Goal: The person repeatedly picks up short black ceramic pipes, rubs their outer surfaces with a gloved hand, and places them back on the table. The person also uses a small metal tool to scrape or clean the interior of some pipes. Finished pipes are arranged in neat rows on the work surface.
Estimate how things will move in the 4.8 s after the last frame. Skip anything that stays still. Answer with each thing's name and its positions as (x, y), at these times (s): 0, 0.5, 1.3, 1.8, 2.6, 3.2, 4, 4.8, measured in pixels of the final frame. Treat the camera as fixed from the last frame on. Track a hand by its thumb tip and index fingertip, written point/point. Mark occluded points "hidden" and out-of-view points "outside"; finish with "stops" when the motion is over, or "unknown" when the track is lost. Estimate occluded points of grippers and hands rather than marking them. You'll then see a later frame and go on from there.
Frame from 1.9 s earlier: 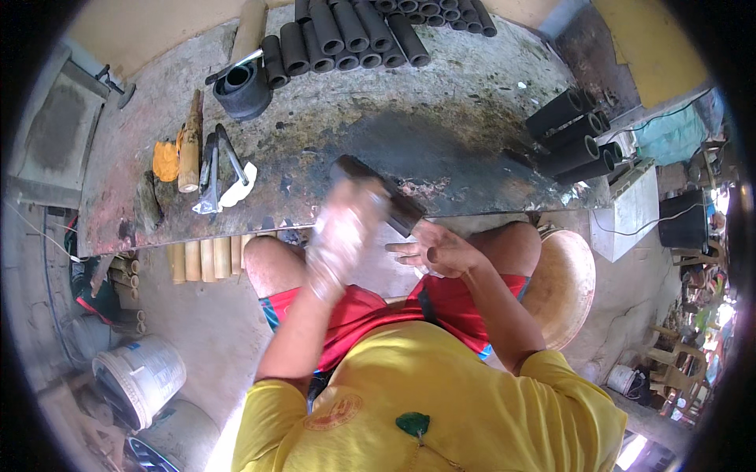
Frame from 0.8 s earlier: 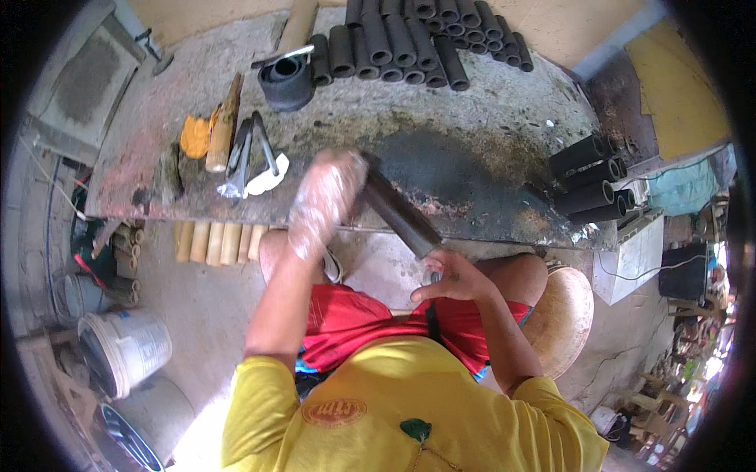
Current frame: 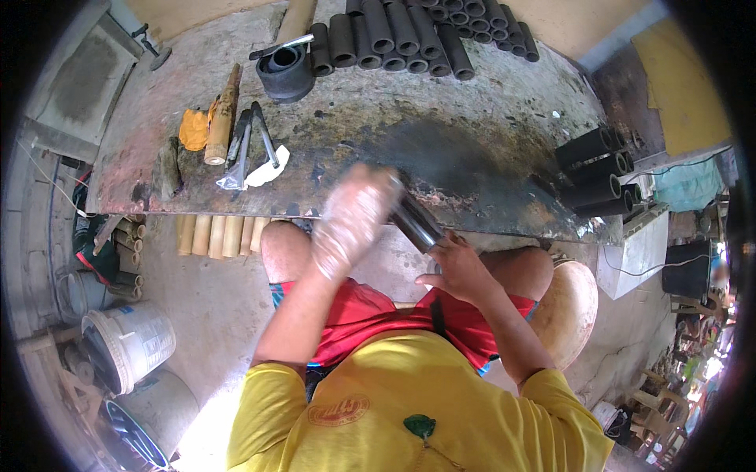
short black ceramic pipe: (408, 214) (405, 209) (393, 197) (392, 200) stops
small dark polishing pad: (399, 181) (409, 200) (439, 216) (436, 227) (371, 164) (434, 232) (367, 160) (353, 157)
left hand: (386, 209)/(389, 197) (401, 222)/(403, 212) (405, 235)/(411, 222) (409, 238)/(415, 230) (363, 199)/(364, 187) (404, 239)/(410, 226) (360, 192)/(363, 181) (356, 190)/(356, 181)
right hand: (416, 281)/(425, 248) (447, 256)/(415, 233) (438, 255)/(414, 227) (411, 296)/(403, 248) (409, 289)/(409, 251) (412, 294)/(412, 257) (417, 280)/(424, 256) (437, 262)/(435, 252)

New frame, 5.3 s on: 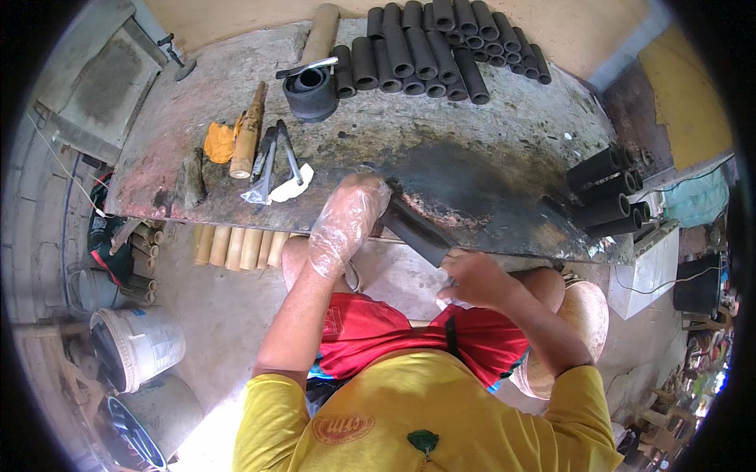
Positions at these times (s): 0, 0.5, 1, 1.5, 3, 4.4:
left hand: (373, 204)/(371, 200) (391, 226)/(396, 215) (384, 207)/(386, 200) (384, 195)/(384, 190) (379, 204)/(379, 200) (387, 191)/(381, 192)
right hand: (444, 291)/(443, 272) (429, 311)/(426, 273) (427, 301)/(423, 265) (435, 296)/(425, 257) (436, 296)/(439, 274) (444, 288)/(445, 281)

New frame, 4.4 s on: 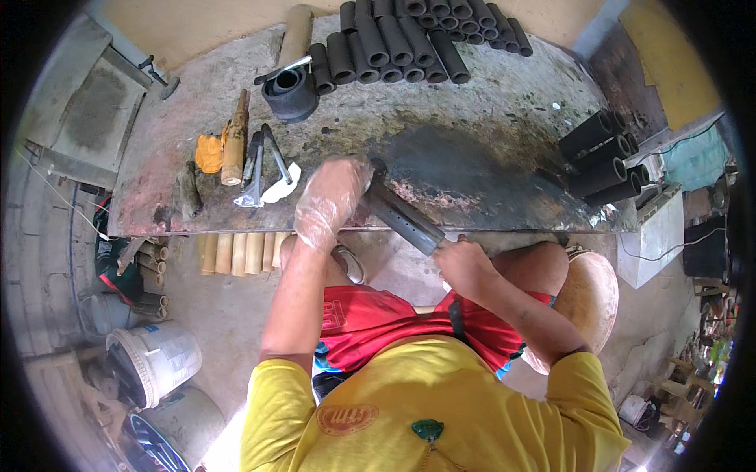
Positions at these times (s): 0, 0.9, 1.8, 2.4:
short black ceramic pipe: (400, 217) (407, 214) (530, 145) (560, 123)
small dark polishing pad: (376, 171) (388, 178) (362, 198) (358, 206)
left hand: (373, 180)/(368, 182) (384, 195)/(381, 187) (353, 196)/(352, 197) (350, 210)/(346, 203)
right hand: (444, 271)/(444, 264) (433, 289)/(430, 251) (557, 190)/(549, 166) (557, 126)/(566, 120)

